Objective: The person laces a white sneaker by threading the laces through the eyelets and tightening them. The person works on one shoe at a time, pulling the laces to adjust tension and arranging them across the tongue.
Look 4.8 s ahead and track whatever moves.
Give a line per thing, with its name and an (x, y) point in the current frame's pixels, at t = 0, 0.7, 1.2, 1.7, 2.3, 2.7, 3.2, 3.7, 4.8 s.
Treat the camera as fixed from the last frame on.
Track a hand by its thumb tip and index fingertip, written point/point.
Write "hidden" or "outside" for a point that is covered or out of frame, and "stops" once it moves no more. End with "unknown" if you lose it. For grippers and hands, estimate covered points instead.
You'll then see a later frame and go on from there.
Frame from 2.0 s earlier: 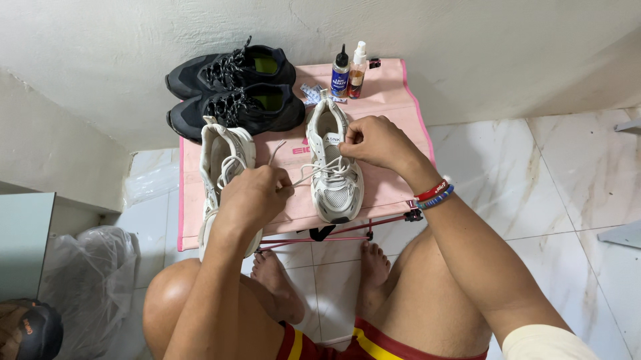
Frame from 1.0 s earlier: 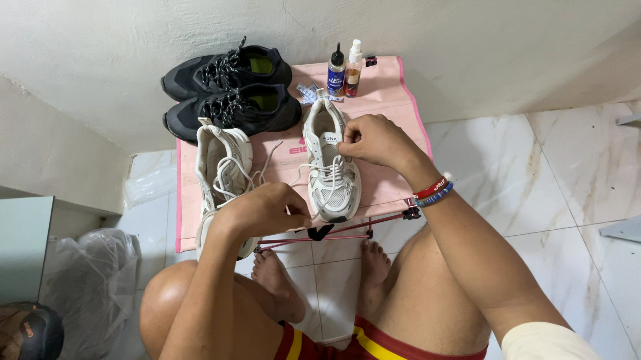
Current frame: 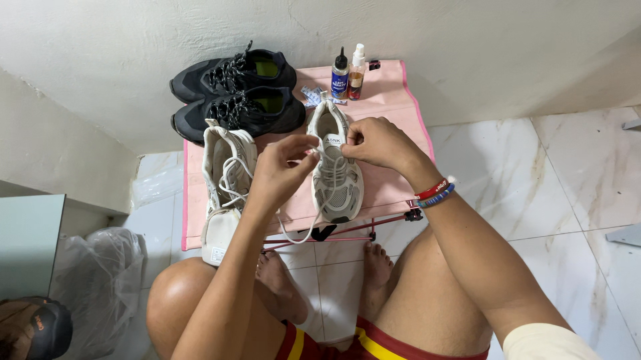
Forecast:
white shoelace: (322, 170) (304, 161) (303, 170) (306, 168) (308, 170) (319, 175) (324, 178) stops
left hand: (319, 157)/(319, 140) (223, 119)/(213, 91) (283, 143)/(288, 123) (286, 135)/(296, 132) (280, 138)/(282, 134) (300, 161)/(300, 155) (305, 164)/(305, 159) (308, 166)/(306, 162) (314, 166)/(314, 162)
right hand: (342, 152)/(351, 153) (339, 152)/(350, 153) (337, 153)/(347, 152) (334, 154)/(329, 151) (326, 171)/(330, 171) (331, 176)/(332, 169) (332, 162)/(328, 159) stops

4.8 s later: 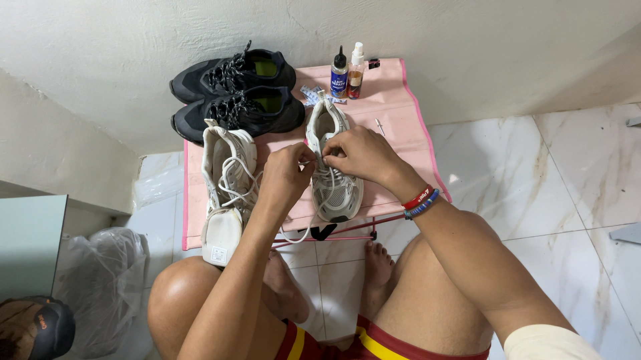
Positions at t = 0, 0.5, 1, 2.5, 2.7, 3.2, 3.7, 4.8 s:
white shoelace: (324, 176) (325, 176) (324, 177) (337, 172) (334, 173) (340, 178) (338, 176) (340, 162)
left hand: (313, 165)/(313, 161) (322, 170)/(316, 137) (321, 171)/(315, 138) (325, 166)/(315, 137) (323, 165)/(316, 137) (323, 166)/(318, 137) (325, 166)/(318, 137) (319, 165)/(313, 139)
right hand: (327, 160)/(324, 159) (326, 164)/(331, 164) (332, 173)/(340, 173) (343, 162)/(355, 168) (337, 169)/(348, 173) (356, 195)/(358, 197) (356, 165)/(349, 175) (368, 170)/(380, 168)

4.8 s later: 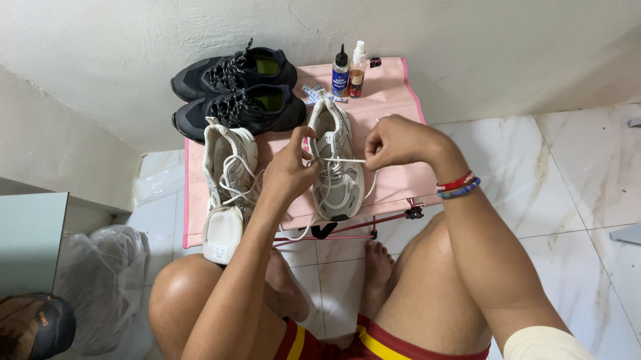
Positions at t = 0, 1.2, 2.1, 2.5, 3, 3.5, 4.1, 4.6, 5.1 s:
left hand: (320, 163)/(314, 137) (307, 168)/(307, 138) (324, 162)/(316, 163) (326, 173)/(319, 167) (323, 178)/(321, 172) (326, 174)/(322, 171) (325, 173)/(323, 166) (324, 171)/(320, 169) (320, 168)/(315, 166)
right hand: (369, 168)/(381, 167) (348, 158)/(351, 158) (338, 162)/(344, 162) (343, 170)/(338, 165) (339, 171)/(343, 167) (342, 175)/(341, 170) (343, 166)/(338, 163) (339, 165)/(343, 162) (344, 165)/(347, 162)

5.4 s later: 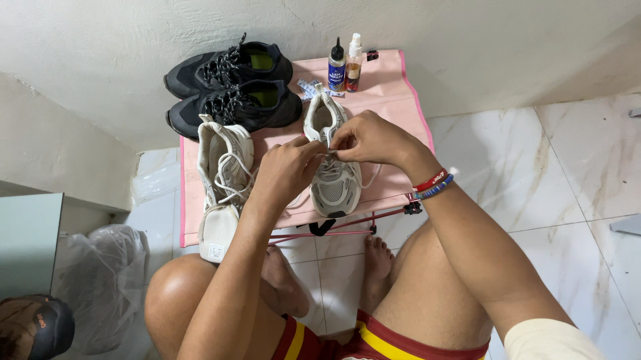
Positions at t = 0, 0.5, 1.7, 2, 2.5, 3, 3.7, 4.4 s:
left hand: (318, 158)/(319, 156) (321, 160)/(316, 159) (308, 155)/(307, 152) (311, 158)/(309, 154) (301, 154)/(301, 153) (290, 147)/(289, 146) (306, 154)/(312, 133) (315, 148)/(309, 137)
right hand: (337, 156)/(334, 155) (339, 157)/(333, 157) (349, 146)/(346, 151) (349, 152)/(348, 153) (358, 142)/(356, 149) (366, 127)/(369, 139) (349, 123)/(343, 120) (334, 141)/(340, 136)

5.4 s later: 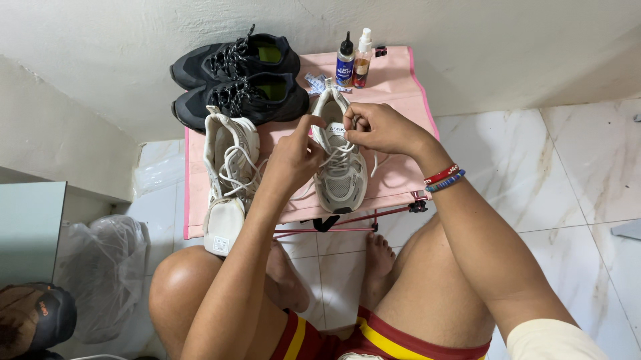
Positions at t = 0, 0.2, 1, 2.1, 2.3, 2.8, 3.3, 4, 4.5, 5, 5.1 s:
white shoelace: (339, 155) (339, 155) (348, 157) (353, 160) (356, 158) (357, 161) (356, 164) (352, 162) stops
left hand: (318, 153)/(323, 127) (323, 169)/(321, 112) (312, 145)/(312, 141) (327, 156)/(330, 145) (332, 158)/(334, 148) (332, 158)/(335, 142) (333, 151)/(335, 147) (332, 147)/(335, 142) stops
right hand: (349, 137)/(348, 131) (350, 134)/(344, 119) (389, 143)/(399, 146) (373, 120)/(367, 112) (382, 111)/(368, 102) (362, 127)/(356, 123) (362, 128)/(357, 123) (362, 137)/(361, 134) (354, 142)/(358, 139) (349, 145)/(358, 141) (349, 146)/(357, 142)

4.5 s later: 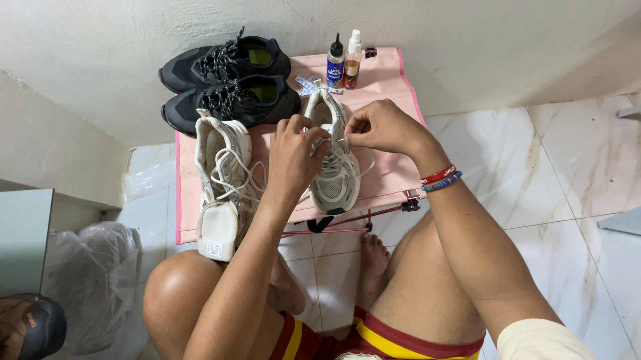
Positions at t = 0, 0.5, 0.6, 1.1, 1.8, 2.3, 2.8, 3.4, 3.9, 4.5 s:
white shoelace: (343, 162) (339, 160) (339, 160) (339, 160) (340, 158) (340, 153) (331, 149) (337, 156) stops
left hand: (324, 146)/(324, 139) (325, 144)/(326, 140) (326, 146)/(327, 138) (327, 147)/(328, 140) (328, 147)/(323, 144) (325, 150)/(321, 146) (317, 150)/(315, 146) (336, 170)/(316, 144) (340, 168)/(314, 148) (336, 166)/(313, 148)
right hand: (345, 143)/(349, 140) (341, 145)/(349, 142) (340, 147)/(348, 142) (341, 145)/(343, 144) (331, 134)/(331, 127) (335, 137)/(340, 132) (336, 136)/(333, 132) (335, 141)/(340, 138) (342, 142)/(350, 148) (344, 151)/(341, 157)

